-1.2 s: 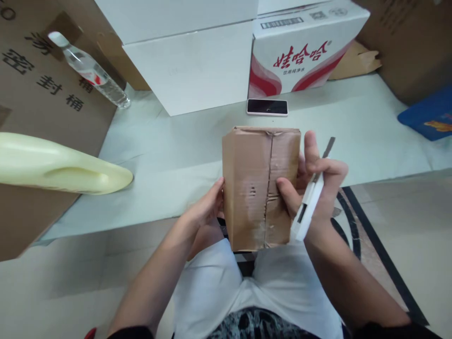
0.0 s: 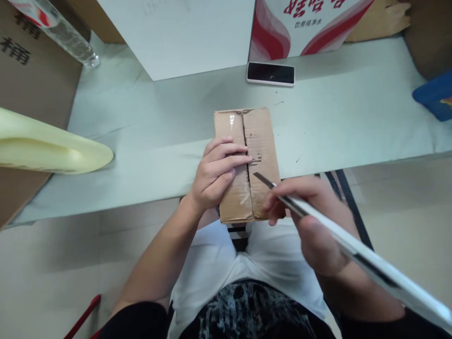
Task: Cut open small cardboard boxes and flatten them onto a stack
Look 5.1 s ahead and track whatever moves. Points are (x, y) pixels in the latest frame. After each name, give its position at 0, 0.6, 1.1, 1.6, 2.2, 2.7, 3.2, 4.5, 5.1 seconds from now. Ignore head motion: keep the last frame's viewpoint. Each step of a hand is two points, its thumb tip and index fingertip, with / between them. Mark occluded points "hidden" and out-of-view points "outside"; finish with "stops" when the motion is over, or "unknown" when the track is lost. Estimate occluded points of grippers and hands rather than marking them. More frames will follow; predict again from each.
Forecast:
white utility knife: (350, 245) (340, 251) (335, 246) (331, 239) (331, 232) (316, 222) (354, 223) (293, 231) (299, 227)
left hand: (233, 171)/(254, 163) (230, 172)/(247, 165) (231, 172)/(247, 166) (231, 173)/(248, 167) (232, 173)/(247, 170) (231, 175)/(245, 170) (230, 171)/(243, 167) (246, 187)/(245, 193) (241, 184)/(241, 180)
right hand: (294, 216)/(272, 191) (267, 203)/(267, 203) (265, 200)/(264, 200) (265, 200)/(264, 202) (266, 200)/(267, 206) (261, 201)/(266, 209) (276, 214)/(280, 229) (258, 209)/(272, 214) (258, 210)/(279, 213)

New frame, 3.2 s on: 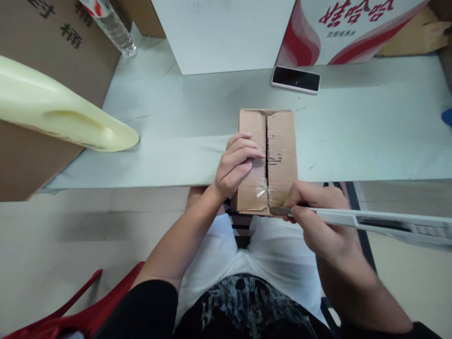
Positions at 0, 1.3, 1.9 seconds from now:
white utility knife: (371, 223) (306, 227) (312, 224)
left hand: (252, 163)/(263, 163) (263, 182)/(261, 186) (259, 178)/(259, 174)
right hand: (292, 209)/(295, 223) (273, 204)/(287, 209) (273, 204)/(295, 208)

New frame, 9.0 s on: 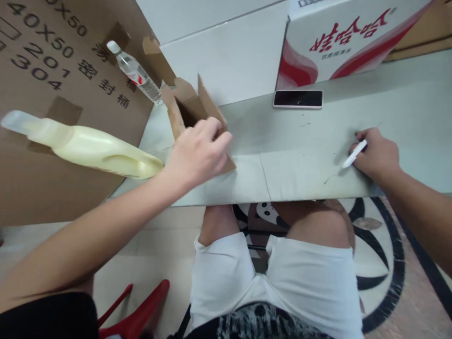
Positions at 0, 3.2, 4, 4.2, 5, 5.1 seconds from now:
small brown cardboard box: (196, 122) (284, 182) (261, 172) stops
white utility knife: (355, 154) (321, 184) (404, 263) (360, 260) (328, 227) (322, 218)
right hand: (355, 147)/(357, 140) (297, 173)/(318, 165) (337, 208)/(322, 192) (290, 217)/(288, 204) (283, 208)/(277, 208) (283, 206)/(277, 206)

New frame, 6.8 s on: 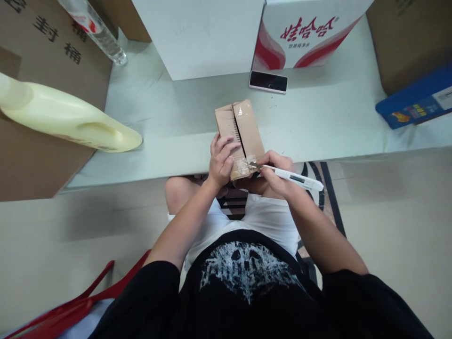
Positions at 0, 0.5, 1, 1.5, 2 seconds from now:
white utility knife: (291, 177) (292, 174) (284, 171) (280, 167) (290, 171)

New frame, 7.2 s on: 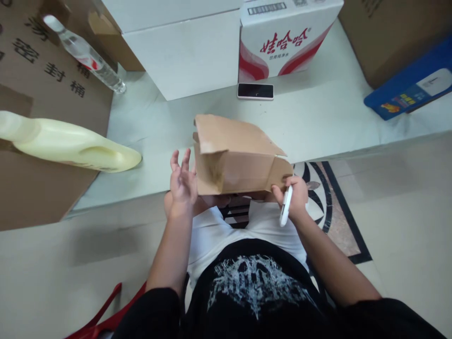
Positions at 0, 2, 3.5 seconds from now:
small brown cardboard box: hidden (223, 179) (380, 43)
white utility knife: hidden (287, 200) (388, 98)
left hand: (181, 166)/(182, 152) (202, 195)/(198, 181) (236, 166)/(235, 159)

